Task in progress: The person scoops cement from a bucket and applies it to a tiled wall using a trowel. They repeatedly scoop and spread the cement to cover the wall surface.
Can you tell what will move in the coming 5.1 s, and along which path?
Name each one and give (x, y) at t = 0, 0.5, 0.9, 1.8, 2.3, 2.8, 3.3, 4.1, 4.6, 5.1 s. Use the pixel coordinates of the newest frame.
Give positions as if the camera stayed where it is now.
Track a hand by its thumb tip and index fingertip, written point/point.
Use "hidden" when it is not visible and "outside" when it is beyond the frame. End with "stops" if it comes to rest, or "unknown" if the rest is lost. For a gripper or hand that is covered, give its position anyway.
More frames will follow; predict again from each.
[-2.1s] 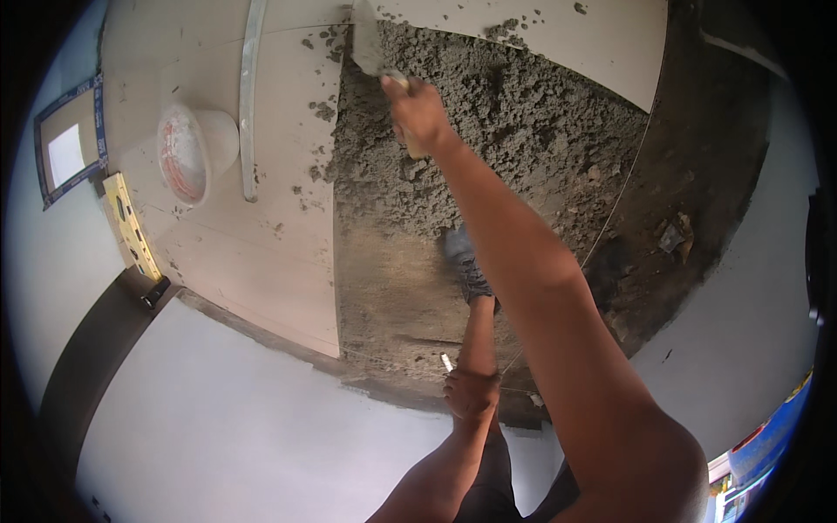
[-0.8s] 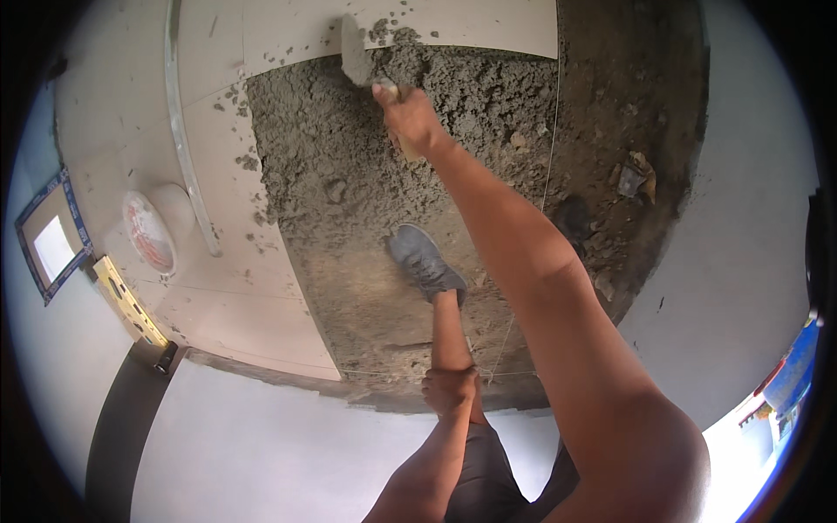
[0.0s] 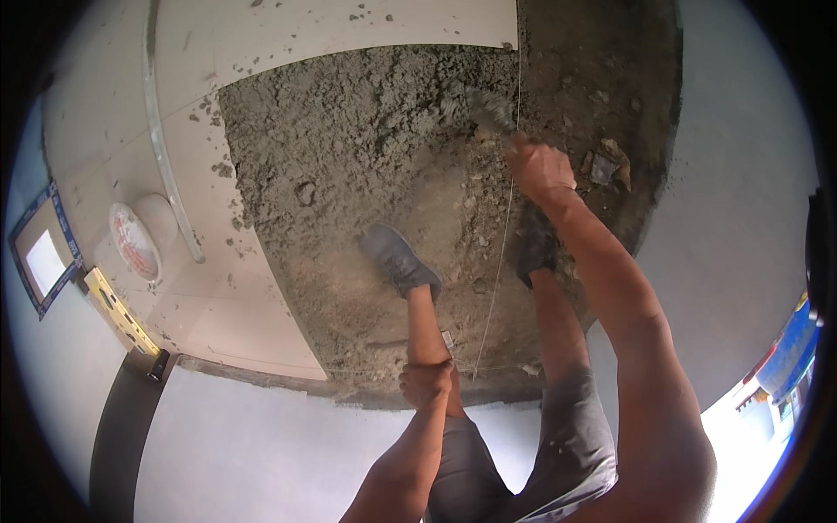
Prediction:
trowel with wooden handle: (504, 128) (564, 132) (634, 153) (640, 114) (634, 83) (572, 244) (603, 318) (611, 428) (609, 460) (626, 464)
left hand: (452, 363)/(409, 371) (451, 365)/(407, 371) (452, 362)/(407, 370) (453, 362)/(412, 371) (453, 363)/(411, 373) (451, 362)/(414, 362) (452, 402)/(437, 379) (333, 414)/(334, 401) (315, 462)/(308, 445) outside
right hand: (514, 149)/(523, 141) (549, 170)/(566, 155) (628, 167)/(644, 166) (652, 137)/(667, 134) (650, 105)/(662, 109) (589, 265)/(589, 246) (612, 370)/(615, 349) (586, 444)/(591, 447) (587, 475)/(588, 473) (592, 476)/(598, 477)

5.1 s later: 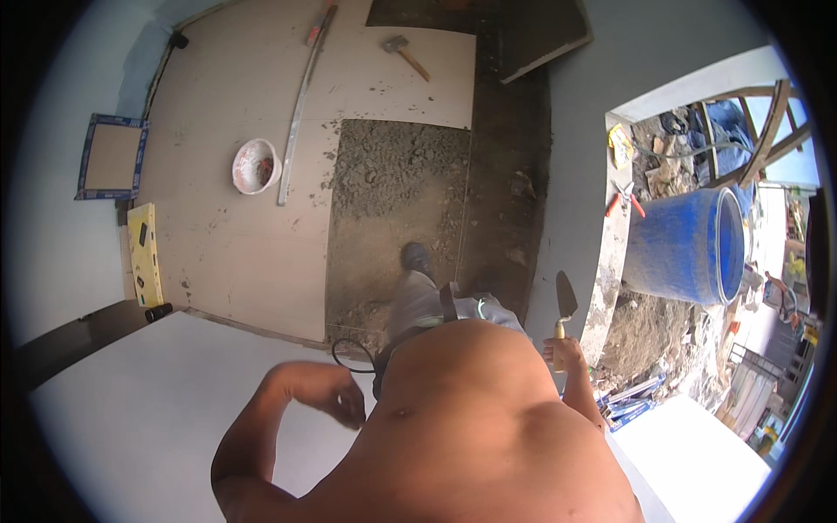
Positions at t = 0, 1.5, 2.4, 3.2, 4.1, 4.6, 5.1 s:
trowel with wooden handle: (562, 318) (551, 369) (579, 364) (644, 428) (682, 417) (699, 323) (698, 321)
tan plastic cement bucket: hidden hidden hidden (712, 355) (712, 355) (630, 290) (624, 286)
left hand: (352, 431)/(359, 426) (384, 224)/(373, 227) (382, 235)/(369, 236) (403, 240)/(393, 242) (405, 271)/(392, 271) (397, 289)/(386, 291) (390, 303)/(380, 306)
right hand: (541, 340)/(547, 342) (530, 376)/(535, 381) (566, 367)/(571, 377) (645, 404)/(641, 403) (682, 395)/(682, 388) (689, 303)/(688, 295) (690, 302)/(690, 299)

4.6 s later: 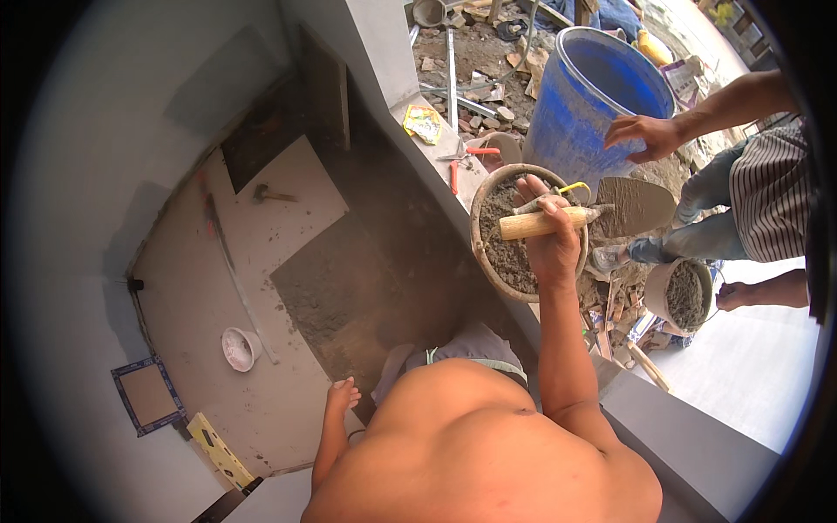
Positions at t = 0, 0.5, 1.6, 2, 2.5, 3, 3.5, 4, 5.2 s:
trowel with wooden handle: (595, 213) (597, 208) (256, 316) (286, 293) (174, 264) (245, 323) hidden hidden (589, 272)
tan plastic cement bucket: (526, 235) (531, 230) (346, 346) (294, 348) (220, 286) (306, 338) (577, 160) (724, 196) hidden
tan plastic cement bucket: (679, 294) (679, 294) (679, 294) (679, 294) (679, 294) (679, 294) (679, 294) (679, 294) (561, 285)
left hand: (351, 378)/(352, 383) (349, 392)/(351, 396) (296, 356)/(323, 342) (251, 386)/(263, 385) (149, 369)/(168, 339) (308, 395)/(323, 396) (295, 415)/(305, 420) (336, 410)/(341, 415) (342, 391)/(349, 395)
right hand: (552, 209)/(545, 200) (564, 201)/(566, 196) (284, 357)/(287, 354) (301, 322)/(305, 322) (193, 287)/(204, 285) (271, 377)/(273, 365) (707, 173)/(699, 143) (754, 210)/(757, 206) (573, 262)/(579, 272)

